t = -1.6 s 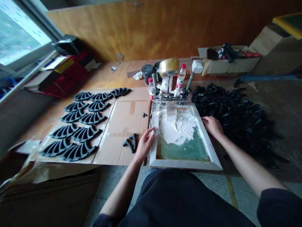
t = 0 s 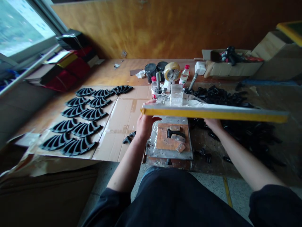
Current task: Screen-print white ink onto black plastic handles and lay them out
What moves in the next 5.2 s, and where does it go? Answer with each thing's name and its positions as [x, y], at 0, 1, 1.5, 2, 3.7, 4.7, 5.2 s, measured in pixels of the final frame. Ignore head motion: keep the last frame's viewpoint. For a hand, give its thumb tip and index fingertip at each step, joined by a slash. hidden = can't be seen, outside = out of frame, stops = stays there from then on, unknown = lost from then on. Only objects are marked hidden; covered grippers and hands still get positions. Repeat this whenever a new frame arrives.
aluminium screen-printing frame: [193, 110] [195, 98] [195, 98] [182, 134] [200, 95] [196, 100] [198, 98]
black plastic handle: [176, 133] [138, 141] [126, 144] stops
black plastic handle: hidden [204, 124] [175, 134] hidden [175, 133] [123, 149] [122, 149]
black plastic handle: hidden hidden hidden hidden hidden [197, 121] [172, 134]
right hand: [200, 112]/[199, 116] [200, 126]/[200, 124] [173, 135]/[175, 134] [199, 116]/[198, 115] unknown

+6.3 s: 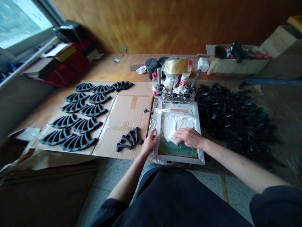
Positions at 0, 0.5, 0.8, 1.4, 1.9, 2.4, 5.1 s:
aluminium screen-printing frame: [179, 132] [179, 132] [185, 131] [180, 98] stops
small ink squeegee: [176, 137] [175, 127] [178, 86] stops
black plastic handle: [137, 134] [137, 134] [137, 134] [137, 134] [130, 134] [129, 131] [128, 94]
black plastic handle: [133, 137] [133, 137] [133, 137] [133, 137] [133, 137] [128, 133] [124, 94]
black plastic handle: [127, 141] [127, 141] [127, 141] [127, 141] [127, 141] [121, 133] [121, 94]
black plastic handle: [123, 146] [123, 146] [123, 146] [123, 146] [123, 146] [116, 134] [117, 94]
black plastic handle: hidden hidden hidden [165, 132] [112, 159] [104, 136] [114, 95]
left hand: [158, 135]/[156, 129] [159, 135]/[156, 128] [150, 120]/[158, 122] [164, 134]/[169, 136] [121, 152]/[127, 156] [119, 137]/[117, 143] unknown
right hand: [181, 136]/[175, 138] [175, 129]/[172, 125] [198, 97]/[198, 92] [170, 133]/[172, 134] [133, 138]/[135, 135] [131, 142]/[132, 137] [215, 137]/[212, 129]

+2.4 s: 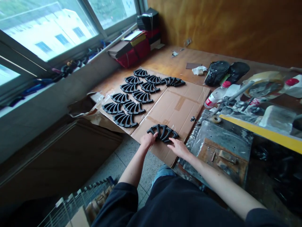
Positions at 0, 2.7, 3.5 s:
aluminium screen-printing frame: [260, 126] [260, 126] [247, 176]
black plastic handle: [173, 136] [185, 96] [185, 96]
black plastic handle: [168, 134] [182, 95] [182, 95]
black plastic handle: [163, 132] [179, 94] [179, 94]
black plastic handle: [158, 131] [176, 93] [176, 93]
black plastic handle: [152, 131] [172, 93] [172, 93]
right hand: [169, 145]/[169, 139] [298, 211]/[296, 196] [297, 174]/[293, 163]

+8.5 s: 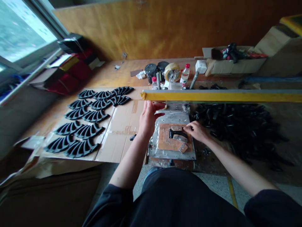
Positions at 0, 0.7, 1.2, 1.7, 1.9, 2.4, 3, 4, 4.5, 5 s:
aluminium screen-printing frame: [201, 95] [202, 99] [202, 99] [187, 133] [183, 134] [181, 133] [185, 134] [198, 99] stops
small ink squeegee: [176, 87] [176, 87] [176, 87] [176, 87] [176, 87] [178, 138] [177, 113] [178, 89] stops
black plastic handle: [177, 133] hidden hidden [135, 143] stops
black plastic handle: hidden [218, 133] [179, 134] hidden hidden hidden hidden [126, 148] [130, 146] [130, 146]
right hand: [187, 126]/[190, 127] [220, 135]/[216, 136] [178, 136]/[180, 134] unknown

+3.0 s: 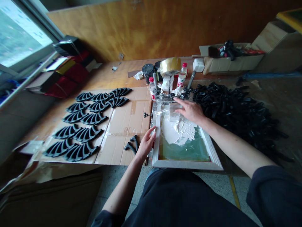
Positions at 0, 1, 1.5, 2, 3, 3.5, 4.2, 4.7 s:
aluminium screen-printing frame: [183, 134] [195, 99] [195, 99] [195, 99] [185, 135] [180, 134] [181, 134] [196, 102]
small ink squeegee: [175, 113] [175, 89] [175, 89] [175, 89] [175, 89] [173, 135] [173, 128] [173, 93]
black plastic handle: hidden hidden hidden [202, 123] hidden hidden hidden [119, 154]
left hand: [155, 133]/[156, 129] [131, 147]/[136, 151] [129, 147]/[130, 154] [132, 138]/[135, 143] [156, 135]/[158, 131] [159, 139]/[156, 132] [159, 139]/[156, 132] [144, 107]/[152, 105]
right hand: [178, 109]/[177, 98] [206, 123]/[201, 123] [208, 127]/[202, 127] [202, 126]/[201, 125] [203, 111]/[202, 110] [180, 134]/[176, 136] [175, 131]/[170, 127] [189, 124]/[191, 124]

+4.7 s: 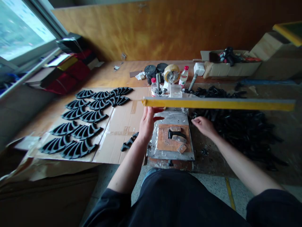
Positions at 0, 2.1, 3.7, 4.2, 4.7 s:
aluminium screen-printing frame: [198, 103] [182, 134] [206, 94] [185, 93] [185, 93]
black plastic handle: hidden hidden [169, 135] [145, 144] [109, 167]
left hand: [148, 105]/[156, 104] [154, 135]/[156, 130] [146, 101]/[156, 97] [155, 143]/[163, 145] [121, 160]/[125, 165]

